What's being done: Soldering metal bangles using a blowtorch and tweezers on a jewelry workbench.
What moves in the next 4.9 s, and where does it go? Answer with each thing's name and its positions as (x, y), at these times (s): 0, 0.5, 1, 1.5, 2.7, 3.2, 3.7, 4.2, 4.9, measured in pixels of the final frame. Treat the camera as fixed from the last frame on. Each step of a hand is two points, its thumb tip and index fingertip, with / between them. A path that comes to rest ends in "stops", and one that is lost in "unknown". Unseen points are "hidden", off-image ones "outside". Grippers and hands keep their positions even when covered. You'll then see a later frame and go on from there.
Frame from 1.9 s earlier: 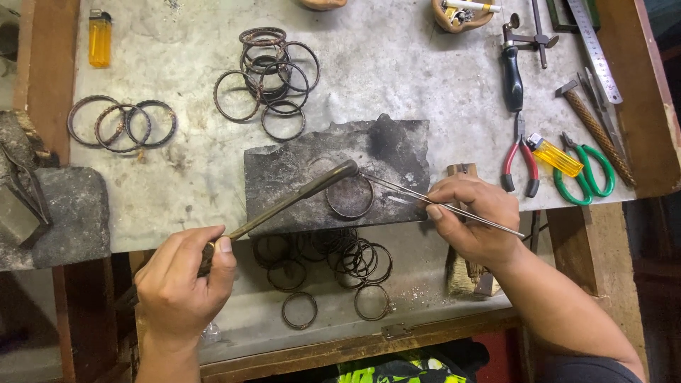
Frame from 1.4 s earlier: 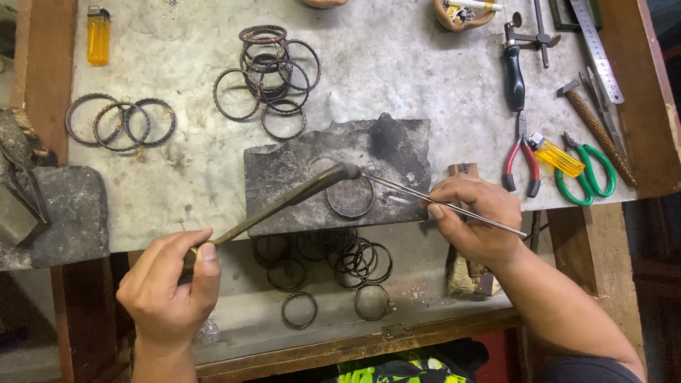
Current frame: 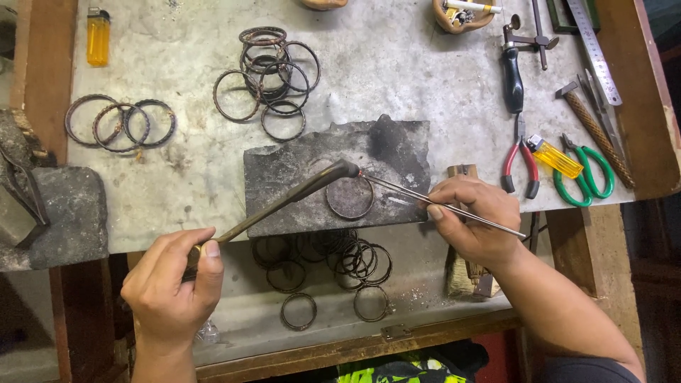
blowtorch: (272, 206) (252, 198) (240, 194) (192, 176) (161, 174) (250, 196) (254, 196) (257, 201) (256, 202)
long metal tweezers: (442, 205) (443, 205) (446, 203) (470, 220) (374, 58) (464, 193) (474, 201) (452, 210) (448, 236)
dark metal bangle: (284, 87) (284, 87) (284, 87) (284, 87) (296, 110) (353, 187) (354, 186) (354, 187) (361, 171)
left hand: (212, 246)/(212, 234) (195, 242)/(195, 231) (177, 239)/(183, 231) (140, 241)/(149, 229) (114, 243)/(126, 232) (187, 241)/(190, 231) (191, 241)/(193, 232) stops
right hand: (432, 207)/(434, 201) (433, 209)/(438, 200) (437, 206)/(441, 197) (457, 227)/(450, 221) (352, 62)/(356, 58) (460, 192)/(459, 182) (448, 197)/(450, 187) (426, 208)/(432, 195) (423, 237)/(423, 229)

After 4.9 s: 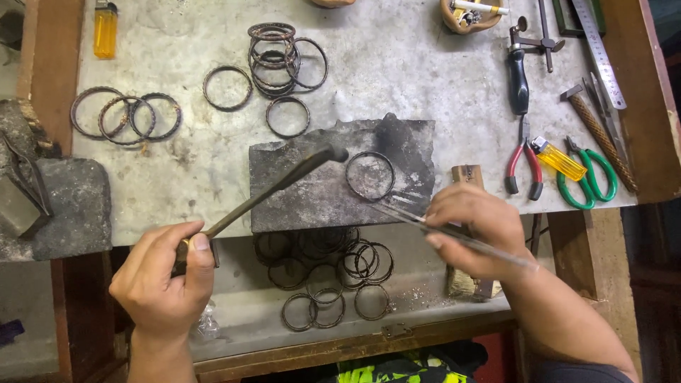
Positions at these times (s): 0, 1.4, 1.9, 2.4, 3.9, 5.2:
blowtorch: (261, 197) (276, 213) (277, 215) (276, 213) stops
long metal tweezers: (452, 234) (449, 215) (455, 210) (451, 218) stops
dark metal bangle: (370, 176) (370, 176) (370, 176) (381, 170) (383, 170) (387, 168)
left hand: (198, 235)/(200, 226) (212, 241)/(212, 232) (208, 243)/(211, 235) (204, 244)/(207, 233) stops
right hand: (427, 235)/(427, 227) (433, 222)/(432, 209) (435, 212)/(435, 200) (428, 221)/(429, 208) stops

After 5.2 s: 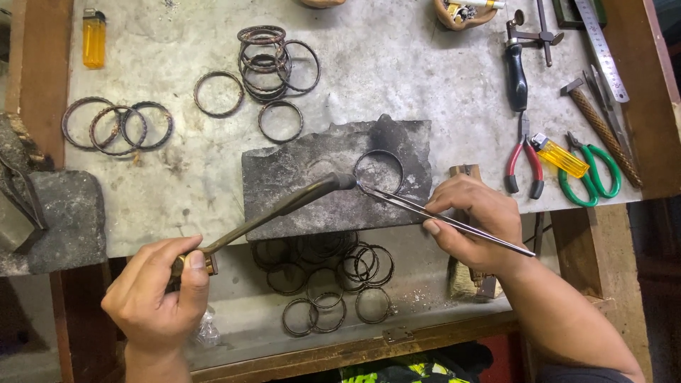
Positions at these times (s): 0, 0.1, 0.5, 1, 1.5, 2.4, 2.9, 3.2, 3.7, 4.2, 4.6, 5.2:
left hand: (195, 253)/(197, 240) (193, 252)/(198, 241) (215, 242)/(215, 235) (220, 246)/(217, 236) (199, 250)/(202, 237) (190, 250)/(194, 239) (198, 249)/(203, 240) (206, 252)/(208, 241) stops

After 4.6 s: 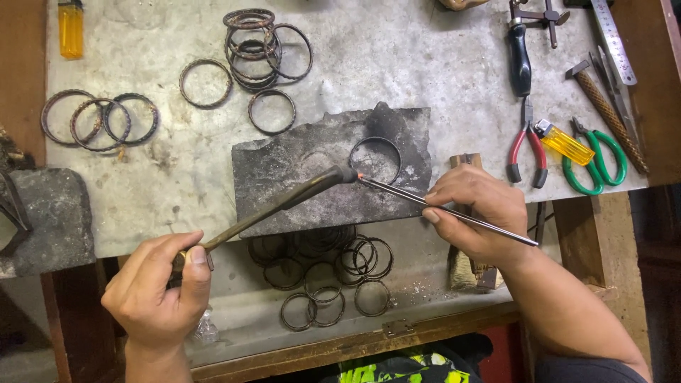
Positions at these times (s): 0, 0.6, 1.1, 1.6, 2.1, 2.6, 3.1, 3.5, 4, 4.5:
blowtorch: (269, 210) (269, 209) (254, 203) (268, 212) (266, 208) (268, 211) stops
long metal tweezers: (448, 211) (448, 211) (445, 217) (440, 228) stops
left hand: (195, 248)/(198, 237) (196, 247)/(199, 236) (180, 245)/(186, 235) (195, 250)/(198, 238) (191, 248)/(195, 236) (195, 248)/(197, 237) stops
right hand: (424, 210)/(428, 204) (423, 211)/(427, 206) (423, 217)/(431, 207) (414, 222)/(425, 212) stops

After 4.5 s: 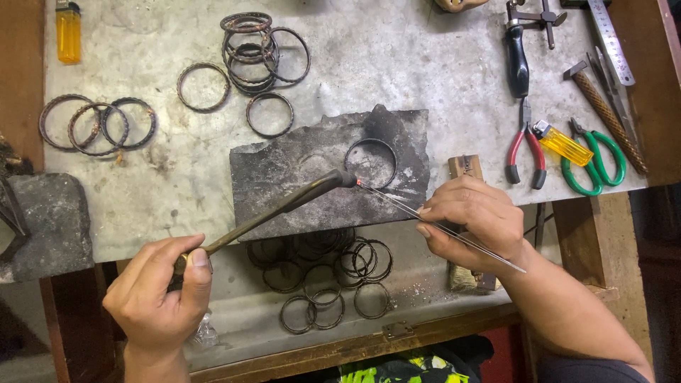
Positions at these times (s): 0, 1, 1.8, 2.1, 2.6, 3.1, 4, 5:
blowtorch: (270, 213) (245, 204) (228, 200) (224, 201) (225, 202) (219, 197) stops
long metal tweezers: (443, 228) (444, 222) (487, 200) (509, 176) (508, 192) (494, 196) (496, 227) (500, 190)
dark metal bangle: (370, 164) (371, 163) (379, 185) (391, 179) (391, 179) (385, 187) (378, 236) (378, 236)
left hand: (196, 249)/(200, 240) (170, 250)/(177, 240) (160, 248)/(171, 238) (159, 249)/(167, 239) (159, 249)/(167, 239) (155, 248)/(163, 240) stops
right hand: (416, 224)/(424, 213) (422, 221)/(428, 210) (474, 202)/(469, 192) (493, 167)/(488, 165) (479, 188)/(486, 176) (467, 192)/(470, 186) (470, 235)/(465, 226) (480, 188)/(479, 177)

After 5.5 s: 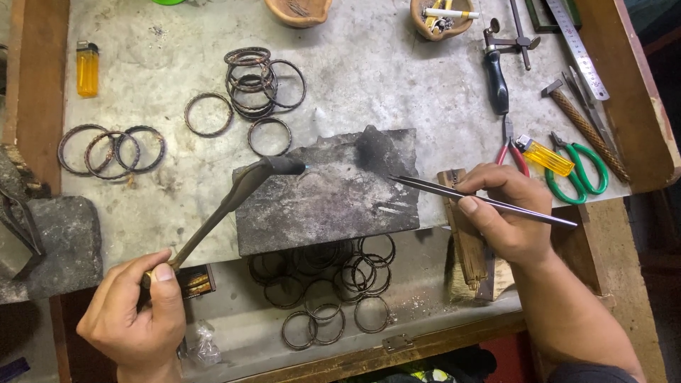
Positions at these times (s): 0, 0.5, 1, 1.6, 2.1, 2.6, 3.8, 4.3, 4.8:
blowtorch: (220, 213) (215, 212) (210, 213) (224, 216) (245, 223) (265, 229) (276, 233) stops
long metal tweezers: (482, 201) (485, 159) (341, 36) (427, 104) (461, 175) (453, 199) (451, 205) stops
dark metal bangle: (283, 85) (283, 85) (283, 85) (368, 168) (363, 179) stops
left hand: (157, 263)/(167, 256) (152, 265)/(161, 258) (147, 263)/(157, 257) (157, 265)/(167, 257) (184, 266)/(187, 259) (196, 272)/(199, 261) (210, 271)/(208, 261) (202, 273)/(205, 262) (209, 270)/(209, 263)
right hand: (464, 200)/(463, 190) (442, 161)/(443, 152) (320, 47)/(321, 37) (403, 134)/(389, 132) (429, 181)/(429, 174) (441, 204)/(444, 195) (438, 208)/(438, 199) stops

